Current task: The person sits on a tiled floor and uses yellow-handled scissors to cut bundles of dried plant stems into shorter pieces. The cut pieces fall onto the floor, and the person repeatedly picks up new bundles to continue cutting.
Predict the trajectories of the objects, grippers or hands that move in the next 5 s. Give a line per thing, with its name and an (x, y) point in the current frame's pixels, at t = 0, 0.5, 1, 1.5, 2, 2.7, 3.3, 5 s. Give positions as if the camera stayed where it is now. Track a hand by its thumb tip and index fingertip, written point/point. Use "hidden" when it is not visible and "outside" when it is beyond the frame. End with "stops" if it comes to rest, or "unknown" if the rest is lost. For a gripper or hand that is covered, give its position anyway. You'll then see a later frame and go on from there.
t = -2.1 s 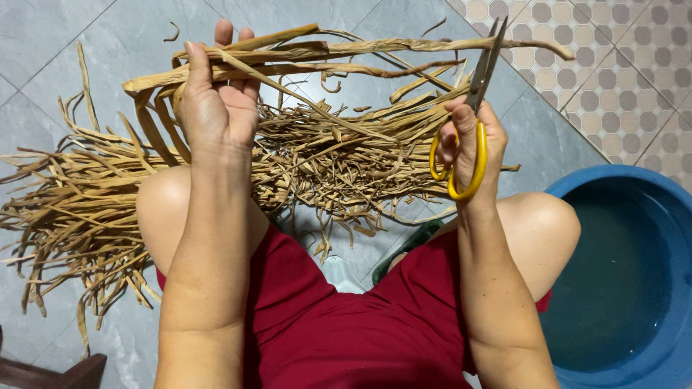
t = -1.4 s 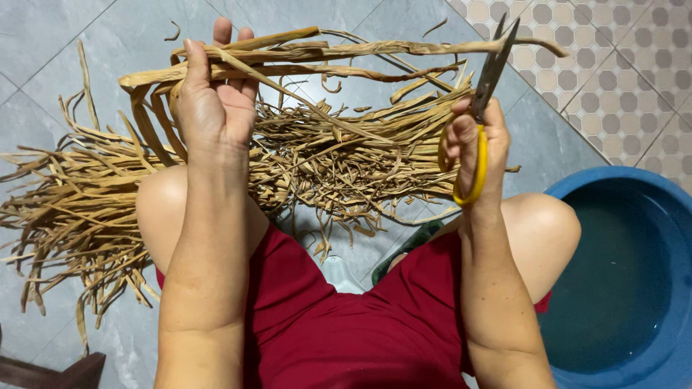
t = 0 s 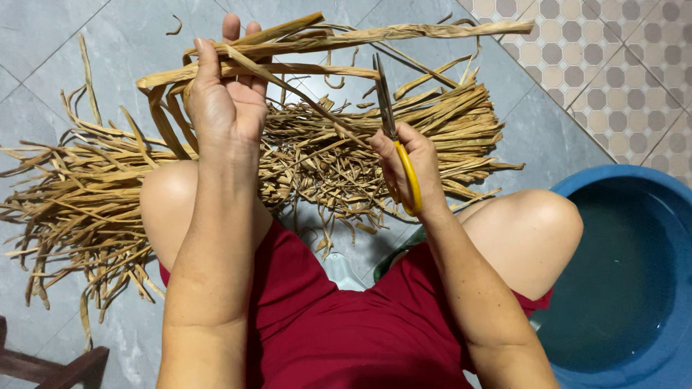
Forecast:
yellow-handled scissors: (394, 140) (402, 133) (417, 122) (439, 139) (359, 178) (386, 151) (489, 136) (406, 144)
bundle of long bent dried stems: (270, 52) (273, 57) (273, 60) (223, 32) (238, 40) (258, 48) (300, 93) hidden
left hand: (194, 41)/(217, 31) (208, 44)/(230, 38) (212, 41)/(230, 42) (143, 33)/(166, 18) (168, 37)/(188, 20) (191, 40)/(212, 25) (293, 69)/(314, 71) unknown
right hand: (376, 138)/(380, 147) (387, 130)/(389, 145) (399, 122)/(393, 121) (428, 128)/(417, 136) (336, 178)/(341, 170) (375, 146)/(369, 157) (430, 130)/(454, 126) (390, 160)/(395, 141)

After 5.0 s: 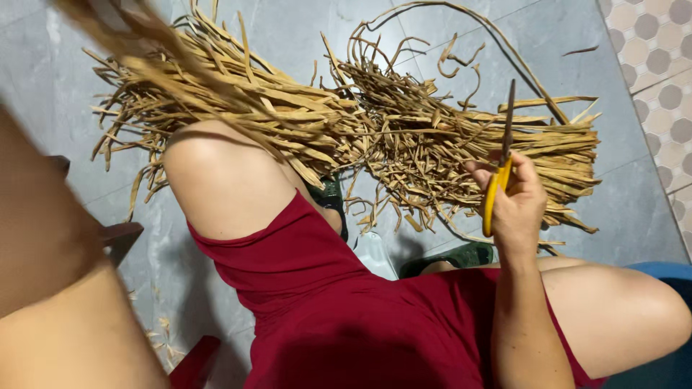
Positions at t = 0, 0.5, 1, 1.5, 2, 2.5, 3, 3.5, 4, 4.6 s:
yellow-handled scissors: (504, 162) (605, 178) outside outside outside outside outside outside (654, 160) (446, 140)
bundle of long bent dried stems: hidden (216, 64) (248, 97) hidden hidden hidden hidden hidden hidden hidden
bundle of thick dried stems: hidden hidden hidden hidden hidden (507, 146) (530, 128) (575, 29) (535, 6) (459, 49)
right hand: (479, 170)/(493, 154) (562, 183)/(585, 170) (687, 190)/outside outside outside outside outside outside (643, 148)/(641, 136) (432, 148)/(457, 116)

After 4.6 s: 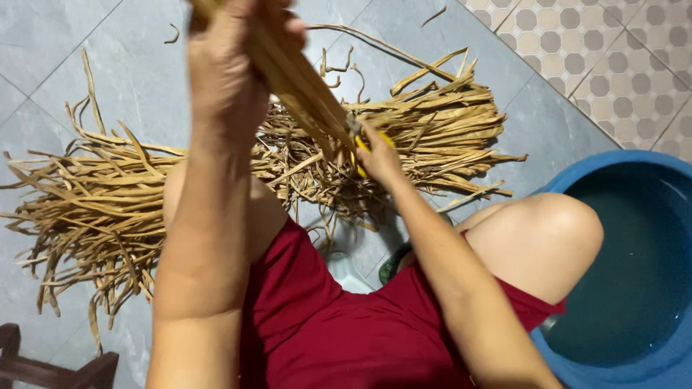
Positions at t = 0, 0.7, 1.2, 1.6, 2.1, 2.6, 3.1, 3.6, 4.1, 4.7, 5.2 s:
yellow-handled scissors: (362, 138) (351, 179) (479, 96) (473, 111) (428, 134) (396, 160) (398, 158) (401, 152) (447, 136) (461, 126) (454, 123)
bundle of thick dried stems: (287, 76) (93, 92) (337, 117) (383, 152) (349, 129) (340, 124) (342, 122) (349, 129) (366, 137) (380, 152) (358, 142)
left hand: outside outside (353, 119)/(353, 115) (396, 171)/(395, 161) (375, 136)/(373, 124) (366, 127)/(364, 114) (366, 127)/(364, 117) (373, 133)/(371, 126) (387, 144)/(387, 128) (391, 155)/(403, 157) (386, 150)/(388, 144)
right hand: (354, 150)/(360, 114) (348, 180)/(352, 157) (460, 118)/(476, 82) (441, 127)/(462, 89) (394, 156)/(422, 101) (367, 180)/(388, 123) (369, 173)/(383, 133) (374, 163)/(382, 132) (405, 144)/(433, 116) (422, 139)/(447, 104) (420, 143)/(435, 107)

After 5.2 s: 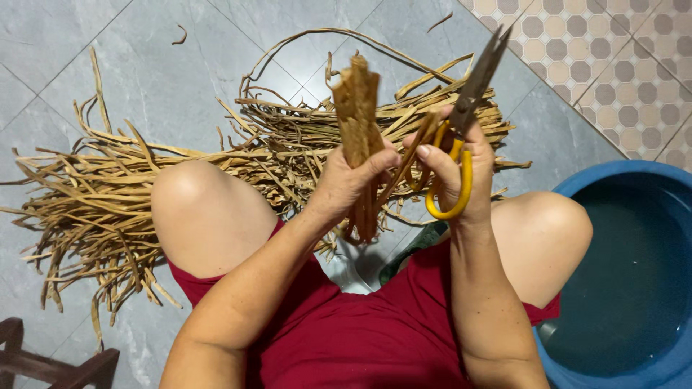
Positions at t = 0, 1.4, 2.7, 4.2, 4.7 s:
yellow-handled scissors: (458, 130) (394, 161) (431, 150) (440, 132) (396, 162)
bundle of thick dried stems: (362, 146) (344, 135) (368, 148) (362, 157) (341, 141)
left hand: (390, 155)/(392, 148) (374, 138)/(372, 127) (389, 157)/(400, 140) (390, 165)/(390, 155) (367, 137)/(365, 131)
right hand: (423, 149)/(439, 113) (361, 173)/(387, 130) (398, 156)/(416, 130) (411, 152)/(421, 117) (366, 179)/(389, 129)

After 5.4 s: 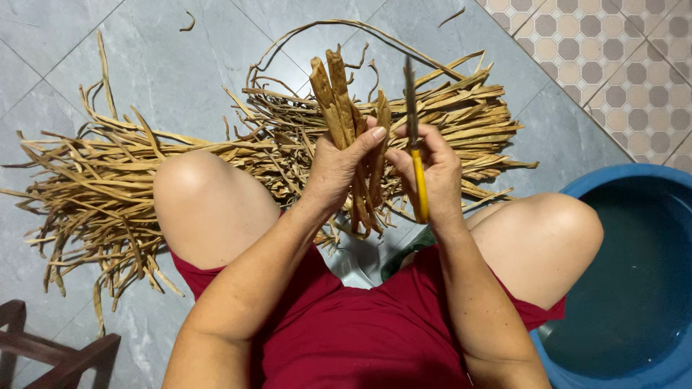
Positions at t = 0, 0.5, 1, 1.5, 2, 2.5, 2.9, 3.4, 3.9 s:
yellow-handled scissors: (414, 146) (448, 133) (484, 123) (491, 124) (443, 135) (396, 164) (397, 166) (409, 151) (435, 140)
bundle of thick dried stems: (349, 135) (387, 160) (387, 167) (364, 154) (360, 149) (339, 134) (339, 131) (343, 134) (362, 145)
left hand: (376, 131)/(376, 126) (406, 170)/(408, 131) (405, 172)/(415, 162) (388, 141)/(394, 150) (388, 145)/(385, 136) (367, 125)/(366, 115) (365, 125)/(363, 115) (372, 126)/(369, 117) (385, 141)/(382, 121)
right hand: (388, 153)/(399, 131) (416, 142)/(441, 108) (446, 144)/(464, 106) (447, 140)/(472, 102) (405, 151)/(428, 114) (367, 181)/(391, 132) (366, 182)/(388, 133) (382, 160)/(393, 137) (398, 150)/(419, 123)

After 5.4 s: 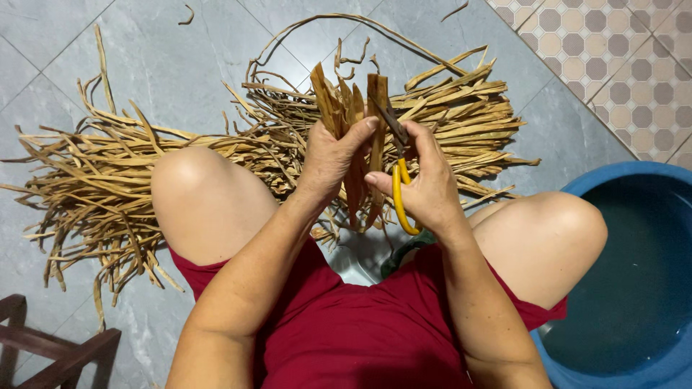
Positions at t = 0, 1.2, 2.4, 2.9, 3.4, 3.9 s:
yellow-handled scissors: (401, 160) (401, 154) (422, 155) (432, 139) (449, 129) (418, 144)
bundle of thick dried stems: (349, 132) (356, 136) (365, 138) (392, 147) (365, 145) (361, 141)
left hand: (372, 122)/(372, 125) (381, 129)/(374, 134) (387, 132)/(388, 129) (403, 161)/(392, 104) (388, 133)/(388, 127) (381, 128)/(380, 121)
right hand: (368, 178)/(402, 123) (370, 164)/(390, 135) (387, 159)/(406, 131) (395, 146)/(419, 122) (409, 143)/(430, 114) (384, 162)/(409, 121)

